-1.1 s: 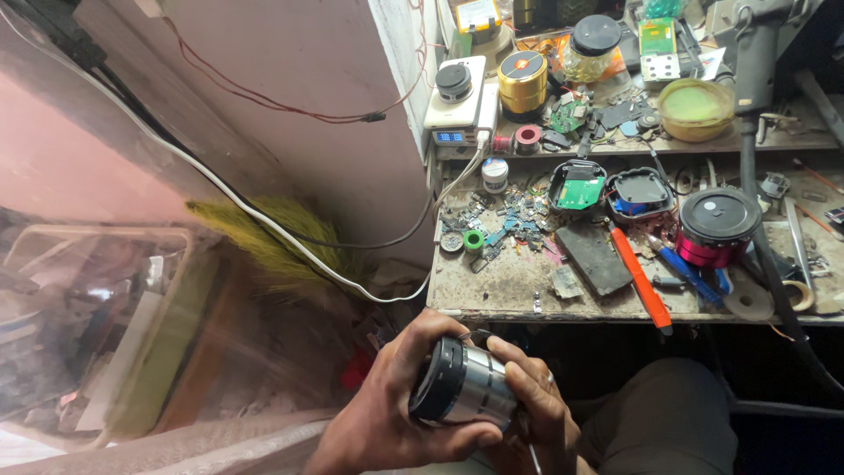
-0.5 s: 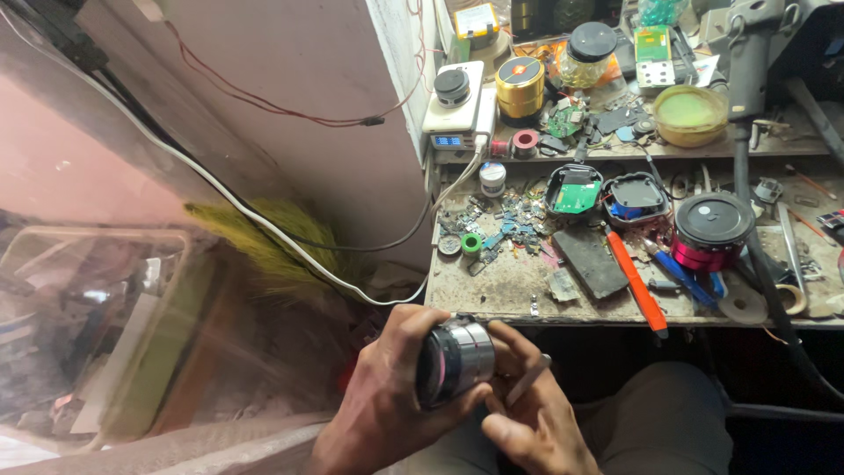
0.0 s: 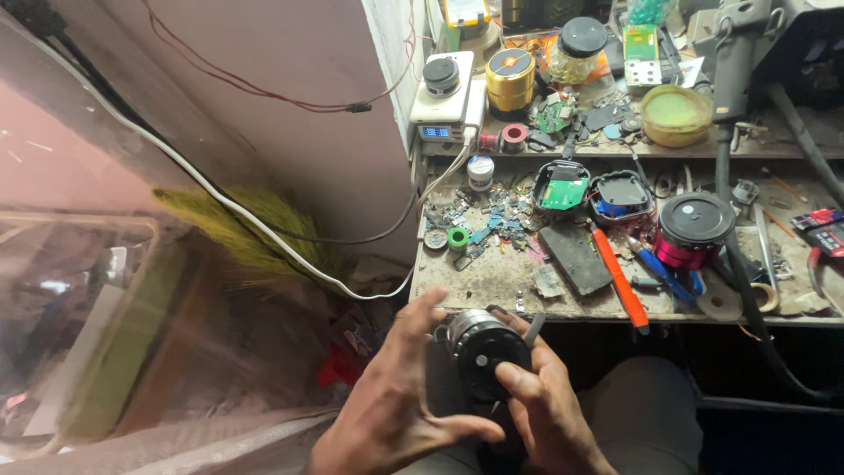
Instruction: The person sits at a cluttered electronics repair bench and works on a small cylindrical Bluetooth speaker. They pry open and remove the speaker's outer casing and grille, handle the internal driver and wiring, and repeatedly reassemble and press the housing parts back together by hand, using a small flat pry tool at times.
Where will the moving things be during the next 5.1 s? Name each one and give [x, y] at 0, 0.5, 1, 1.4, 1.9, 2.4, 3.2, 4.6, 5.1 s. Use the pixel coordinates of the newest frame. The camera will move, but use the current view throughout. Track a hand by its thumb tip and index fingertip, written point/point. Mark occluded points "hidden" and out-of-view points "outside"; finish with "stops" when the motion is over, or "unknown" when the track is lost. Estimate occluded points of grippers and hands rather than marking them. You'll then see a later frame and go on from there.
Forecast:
silver and black cylindrical speaker: [487, 352] [514, 402] [519, 421] [527, 422] [526, 409] [488, 384] [483, 378] [497, 403] [498, 412]
flat metal tweezers (pry tool): [534, 330] [563, 383] [566, 387] [570, 398] [569, 394] [504, 246] [512, 268] stops
left hand: [483, 434]/[429, 300] [490, 457]/[488, 351] [493, 470]/[493, 364] [505, 474]/[499, 366] [537, 450]/[493, 363] [478, 397]/[466, 350] [509, 408]/[453, 354] [526, 444]/[468, 355] [535, 456]/[463, 359]
right hand: [508, 368]/[494, 317] [532, 464]/[529, 356] outside/[524, 371] outside/[529, 379] [579, 447]/[539, 372] [523, 268]/[514, 245] [505, 434]/[498, 346] [507, 458]/[517, 368] [512, 467]/[518, 376]

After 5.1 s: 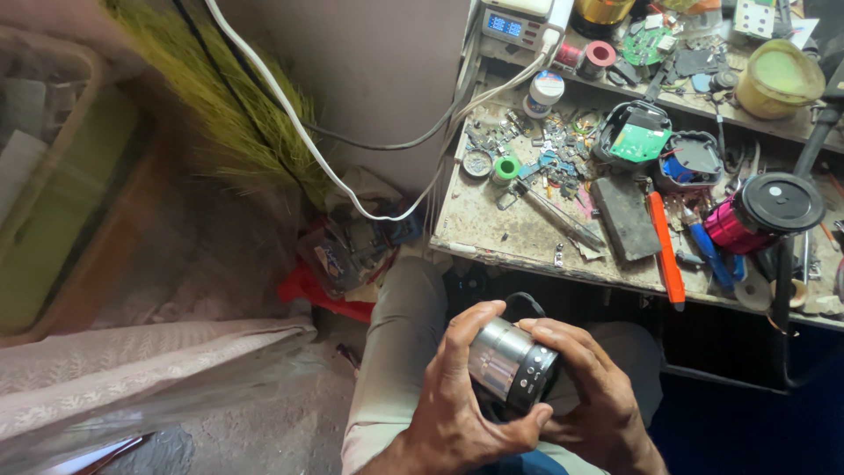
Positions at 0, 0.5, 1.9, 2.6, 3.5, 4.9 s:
silver and black cylindrical speaker: [512, 363] [504, 361] [513, 364] [522, 360] [532, 351] [537, 360]
left hand: [543, 410]/[489, 306] [522, 401]/[481, 304] [476, 343]/[491, 304] [514, 379]/[498, 325] [517, 361]/[486, 301] [552, 397]/[491, 322]
right hand: [511, 415]/[540, 330] [501, 406]/[537, 334] [519, 429]/[543, 326] [567, 401]/[550, 322] [578, 392]/[555, 320] [579, 398]/[572, 333]

